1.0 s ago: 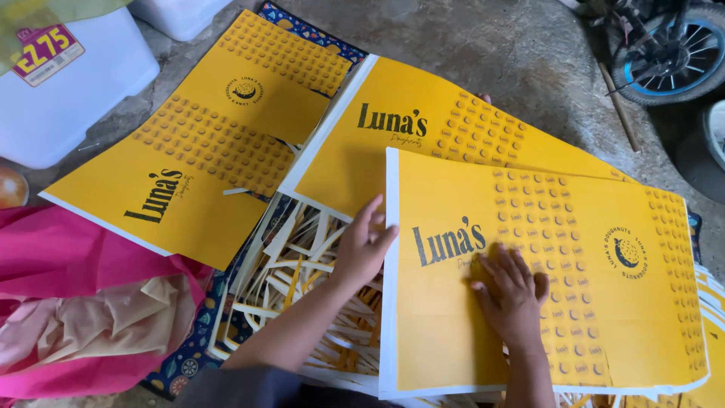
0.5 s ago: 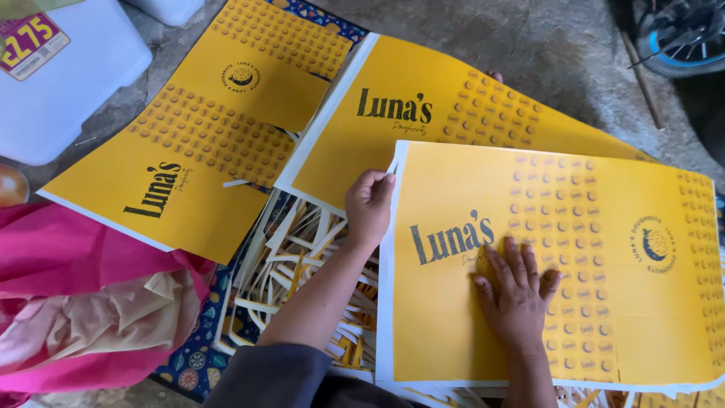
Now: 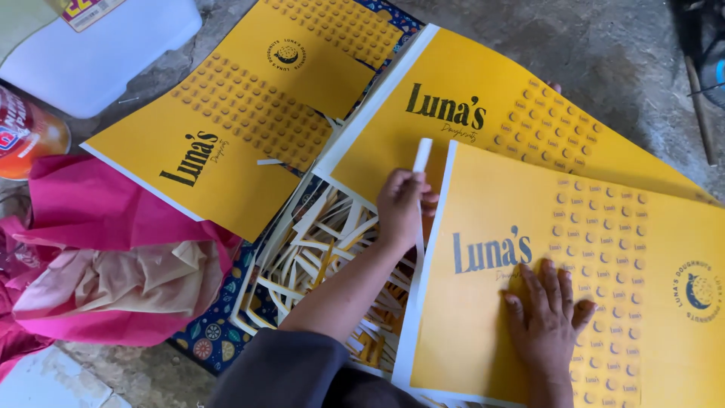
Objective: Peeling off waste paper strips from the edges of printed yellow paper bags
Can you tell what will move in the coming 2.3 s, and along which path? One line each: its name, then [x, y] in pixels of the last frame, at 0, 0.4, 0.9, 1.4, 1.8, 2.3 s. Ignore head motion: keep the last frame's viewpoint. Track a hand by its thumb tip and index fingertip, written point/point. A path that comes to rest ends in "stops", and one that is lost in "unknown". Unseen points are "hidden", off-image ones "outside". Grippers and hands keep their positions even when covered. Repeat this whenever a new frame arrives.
left hand: [423, 179]/[425, 185] [438, 215]/[437, 193] [413, 267]/[380, 227] [416, 267]/[422, 268] [421, 293]/[408, 251] [410, 326]/[418, 306]

